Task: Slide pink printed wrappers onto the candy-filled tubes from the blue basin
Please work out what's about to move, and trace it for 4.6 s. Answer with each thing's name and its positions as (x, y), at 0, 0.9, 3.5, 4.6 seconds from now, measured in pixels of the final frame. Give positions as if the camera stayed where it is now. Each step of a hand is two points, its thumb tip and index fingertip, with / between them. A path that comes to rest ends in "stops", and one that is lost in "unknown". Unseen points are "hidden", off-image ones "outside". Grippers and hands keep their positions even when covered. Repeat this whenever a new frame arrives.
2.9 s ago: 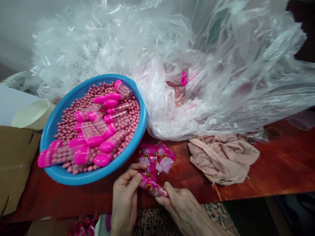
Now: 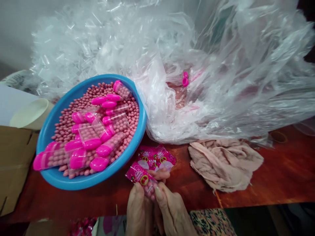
candy tube with pink cap: (150, 188) (151, 181) (152, 185) (135, 202)
pink printed wrapper: (139, 176) (143, 167) (155, 185) (137, 202)
left hand: (139, 176)/(154, 177) (145, 167)/(153, 167) (152, 186)/(155, 178) (131, 191)/(133, 184)
right hand: (158, 204)/(151, 191) (161, 186)/(156, 188) (164, 202)/(158, 190) (147, 192)/(151, 211)

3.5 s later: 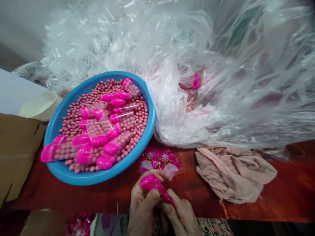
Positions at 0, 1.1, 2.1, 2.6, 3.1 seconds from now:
candy tube with pink cap: (156, 187) (138, 204) (119, 210) hidden hidden
pink printed wrapper: (158, 188) (140, 204) (119, 210) hidden hidden
left hand: (157, 189)/(159, 181) (135, 192)/(136, 185) (112, 201)/(117, 197) unknown
right hand: (168, 206)/(160, 193) (150, 195)/(154, 214) (129, 212)/(127, 207) (196, 184)/(204, 166) (202, 160)/(205, 156)

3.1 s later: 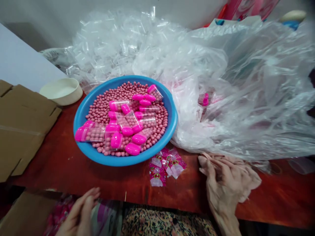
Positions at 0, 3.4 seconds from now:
candy tube with pink cap: (156, 93) (150, 97)
left hand: (102, 193)/(101, 187) (130, 175)/(135, 180)
right hand: (209, 162)/(210, 160) (147, 99)/(148, 94)

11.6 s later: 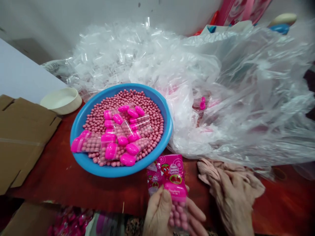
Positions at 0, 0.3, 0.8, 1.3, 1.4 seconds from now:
candy tube with pink cap: (178, 208) (171, 215) (167, 218) (169, 204) (173, 203)
pink printed wrapper: (172, 174) (173, 176) (173, 182) (179, 181) (179, 181)
left hand: (168, 183)/(196, 210) (162, 181)/(187, 228) (166, 195)/(173, 209) (177, 196)/(173, 189) (177, 195)/(174, 191)
right hand: (216, 181)/(217, 170) (220, 172)/(214, 169) unknown

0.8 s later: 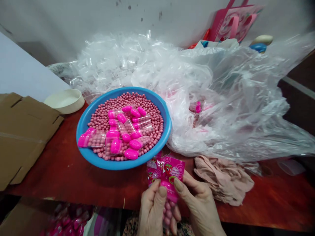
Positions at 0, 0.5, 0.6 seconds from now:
candy tube with pink cap: (168, 205) (170, 192) (173, 192)
left hand: (166, 183)/(173, 198) (177, 184)/(172, 181) (176, 183)/(174, 183)

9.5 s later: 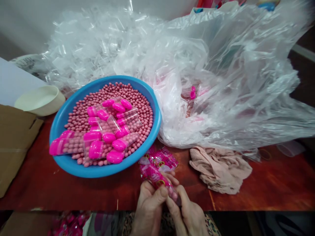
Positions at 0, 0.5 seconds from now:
right hand: (171, 194)/(162, 191) (168, 196)/(162, 178)

